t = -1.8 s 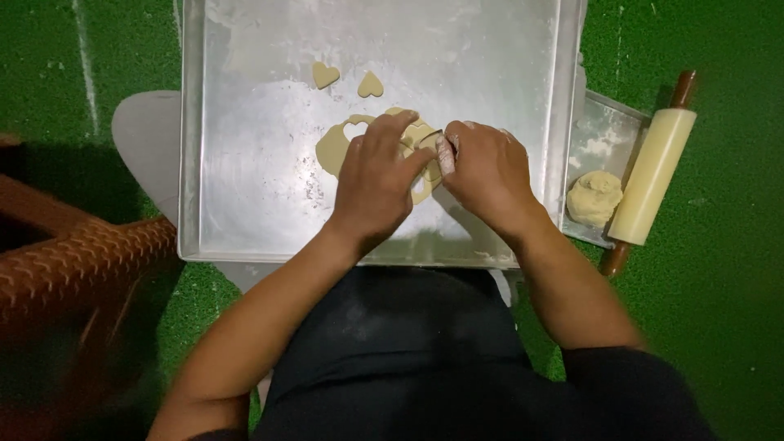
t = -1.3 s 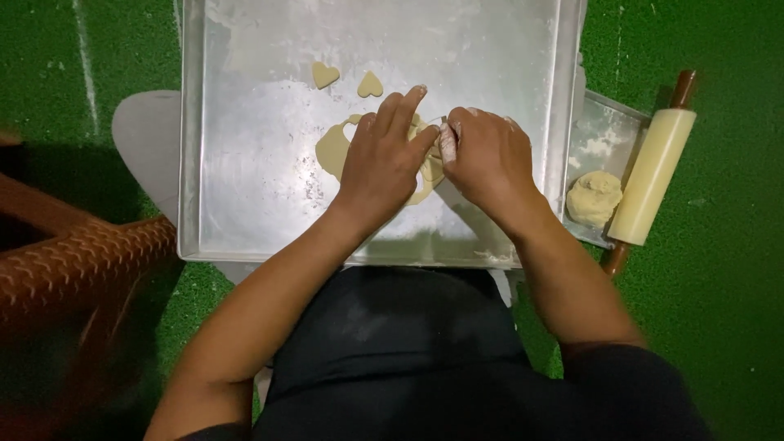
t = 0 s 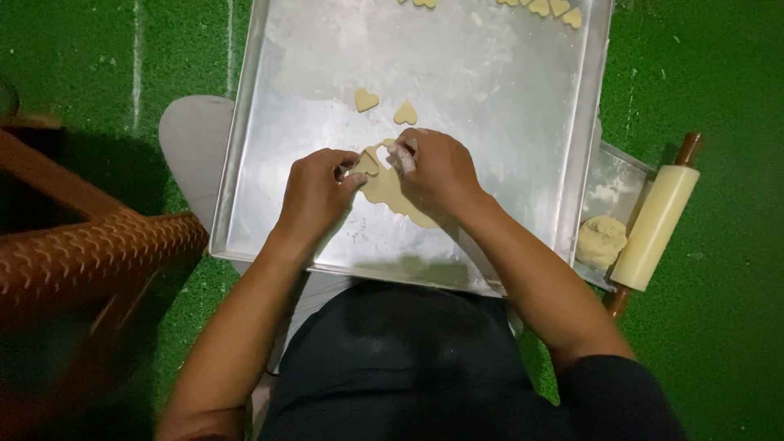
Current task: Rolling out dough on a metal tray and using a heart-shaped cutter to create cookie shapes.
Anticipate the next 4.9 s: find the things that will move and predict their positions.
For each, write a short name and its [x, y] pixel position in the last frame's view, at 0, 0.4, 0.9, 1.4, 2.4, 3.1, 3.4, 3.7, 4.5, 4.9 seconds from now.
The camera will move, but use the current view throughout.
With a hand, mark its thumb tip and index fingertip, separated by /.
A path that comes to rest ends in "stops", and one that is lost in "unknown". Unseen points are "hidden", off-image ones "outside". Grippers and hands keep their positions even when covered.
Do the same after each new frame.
heart-shaped metal cookie cutter: [364, 163] [366, 163] [367, 161] [368, 161] [367, 167] [368, 165] [366, 165] [367, 165] [386, 138] [381, 130]
heart-shaped dough cutout: [364, 164] [364, 164] [364, 164] [364, 164] hidden hidden hidden hidden [386, 140] [375, 142]
left hand: [360, 178]/[356, 158] [359, 174]/[361, 154] [358, 172]/[358, 152] [353, 162]/[352, 161] [353, 166]/[354, 175] [356, 163]/[354, 172] [355, 165]/[354, 176] [355, 161]/[355, 171] [339, 151]/[362, 140] [351, 147]/[374, 130]
right hand: [403, 153]/[399, 157] [384, 175]/[382, 168] [384, 174]/[382, 166] [385, 159]/[384, 163] [376, 170]/[378, 168] [372, 171]/[376, 164] [376, 170]/[373, 159] [377, 173]/[375, 164] [400, 135]/[405, 147] [408, 142]/[408, 143]

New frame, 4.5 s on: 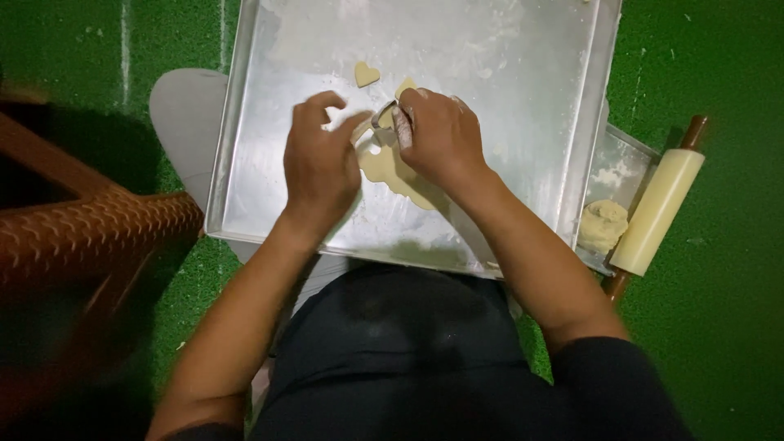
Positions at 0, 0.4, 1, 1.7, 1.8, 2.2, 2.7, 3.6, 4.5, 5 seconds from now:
heart-shaped metal cookie cutter: [387, 118] [382, 110] [392, 161] [389, 162] [388, 162] [388, 163] [390, 165] [389, 164] [388, 161] [398, 140]
heart-shaped dough cutout: [387, 120] [376, 121] [360, 123] stops
left hand: [340, 130]/[363, 119] [352, 127]/[375, 109] [386, 177]/[379, 159] [377, 175]/[374, 166] [376, 174]/[372, 167] [372, 166]/[370, 165] [381, 163]/[370, 165] [378, 165]/[370, 177] [382, 159]/[373, 164] [366, 147]/[384, 137]
right hand: [402, 115]/[407, 127] [410, 122]/[411, 124] [408, 159]/[412, 166] [404, 159]/[407, 166] [404, 155]/[405, 165] [406, 157]/[409, 162] [398, 169]/[402, 170] [391, 176]/[395, 169] [396, 170]/[395, 163] [417, 153]/[412, 145]

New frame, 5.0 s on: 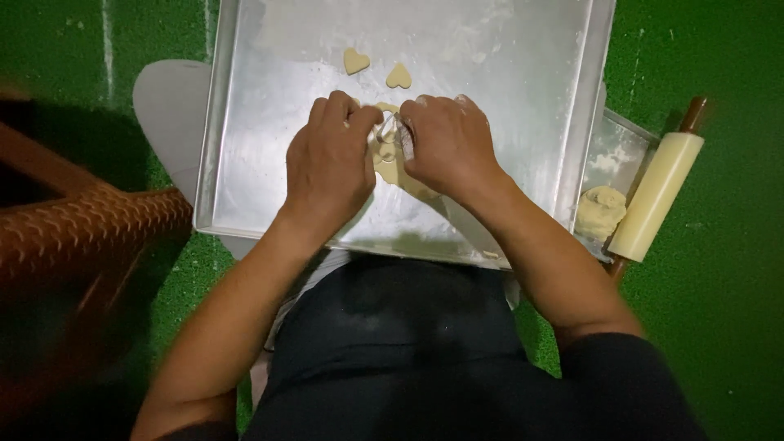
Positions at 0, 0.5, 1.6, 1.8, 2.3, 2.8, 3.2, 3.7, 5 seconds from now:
heart-shaped metal cookie cutter: [390, 129] [419, 152] [403, 167] [405, 168] [403, 168] [404, 165] [402, 169] [404, 168] [495, 159]
left hand: [356, 136]/[374, 125] [362, 154]/[370, 141] [380, 162]/[379, 160] [387, 169]/[387, 166] [391, 166]/[388, 177] [390, 164]/[388, 172] [391, 168]/[387, 177] [392, 163]/[388, 174] [412, 159]/[406, 157]
right hand: [411, 142]/[404, 133] [436, 147]/[443, 153] [435, 149]/[439, 158] [418, 162]/[424, 168] [409, 176]/[412, 175] [407, 178]/[410, 166] [404, 180]/[410, 172] [412, 179]/[416, 172] [491, 150]/[490, 141]

